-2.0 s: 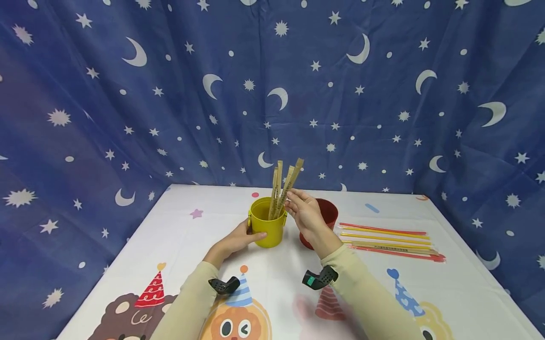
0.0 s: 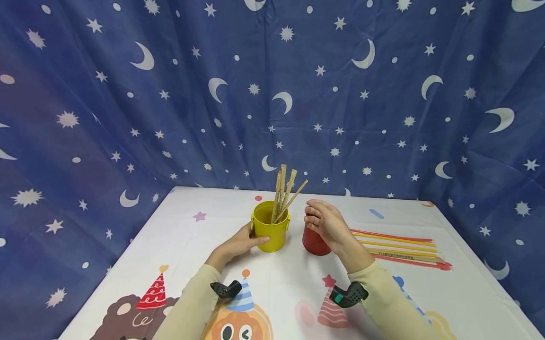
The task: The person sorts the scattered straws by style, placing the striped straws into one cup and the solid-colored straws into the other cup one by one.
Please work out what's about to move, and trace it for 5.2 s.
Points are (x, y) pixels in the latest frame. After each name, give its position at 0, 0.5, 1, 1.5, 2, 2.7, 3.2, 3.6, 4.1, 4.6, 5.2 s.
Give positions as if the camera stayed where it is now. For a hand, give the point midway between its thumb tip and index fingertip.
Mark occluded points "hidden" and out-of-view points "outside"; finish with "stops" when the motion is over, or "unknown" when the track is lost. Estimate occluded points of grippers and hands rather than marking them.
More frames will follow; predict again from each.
brown paper-wrapped straw: (399, 257) (399, 257) (399, 257) (399, 257) (399, 257) (399, 257) (379, 253) (386, 255) (393, 251) (400, 240) (400, 235)
right hand: (308, 203) (325, 204) (348, 207) (367, 215) (373, 229) (376, 248) (378, 252) (379, 254) (381, 250) (383, 231) (383, 217)

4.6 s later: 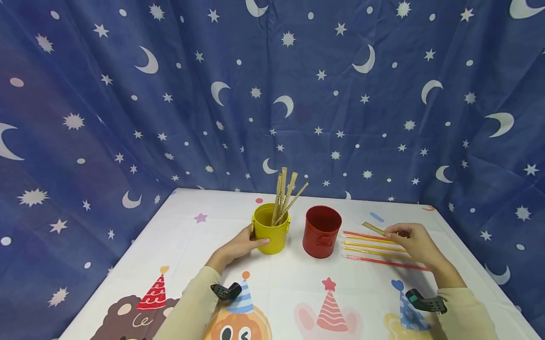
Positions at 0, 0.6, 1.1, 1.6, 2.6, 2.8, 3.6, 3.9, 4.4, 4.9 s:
brown paper-wrapped straw: (392, 237) (390, 231) (379, 230) (360, 216) (329, 192) (324, 186) (294, 195) (294, 201) stops
right hand: (383, 234) (383, 220) (380, 219) unknown

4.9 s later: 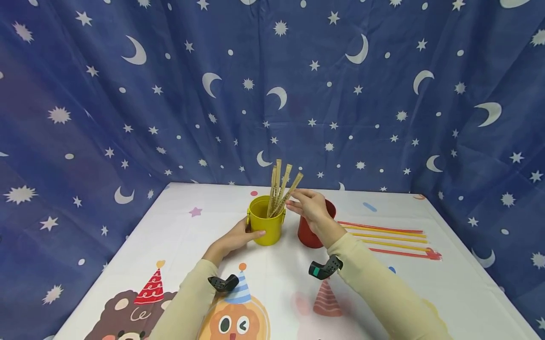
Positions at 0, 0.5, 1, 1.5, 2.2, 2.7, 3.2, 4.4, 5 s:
left hand: (263, 223) (262, 222) (262, 223) (251, 221) (243, 231) (285, 243) (301, 232) (311, 224) (308, 224)
right hand: (292, 192) (308, 184) (319, 185) (329, 187) (359, 199) (364, 217) (367, 235) (369, 250) (367, 246)

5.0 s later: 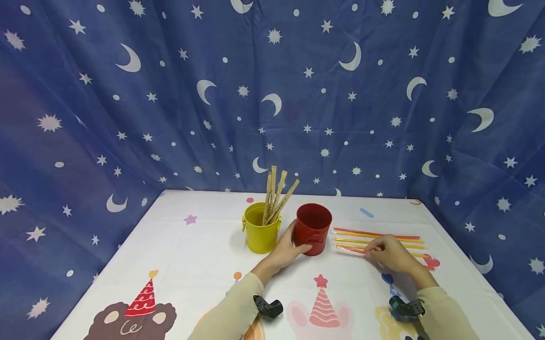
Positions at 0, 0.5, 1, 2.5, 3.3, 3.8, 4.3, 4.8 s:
red straw: (383, 257) (390, 240) hidden (339, 198) (329, 196) stops
right hand: (364, 252) (372, 228) unknown

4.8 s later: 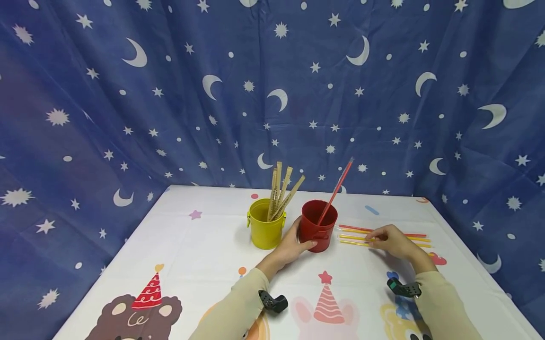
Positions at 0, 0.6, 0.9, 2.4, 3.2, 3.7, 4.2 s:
yellow straw: (381, 246) (382, 248) (383, 241) hidden (393, 183) (370, 187) (353, 193)

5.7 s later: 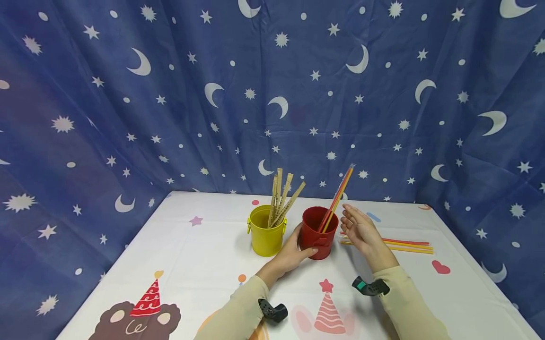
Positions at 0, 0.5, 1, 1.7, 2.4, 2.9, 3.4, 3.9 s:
yellow straw: (393, 248) (393, 248) (393, 248) (393, 248) (393, 248) (382, 241) (383, 241) (383, 231)
right hand: (345, 205) (358, 199) (377, 201) (360, 224) (362, 242) (365, 246) (365, 244) (366, 233)

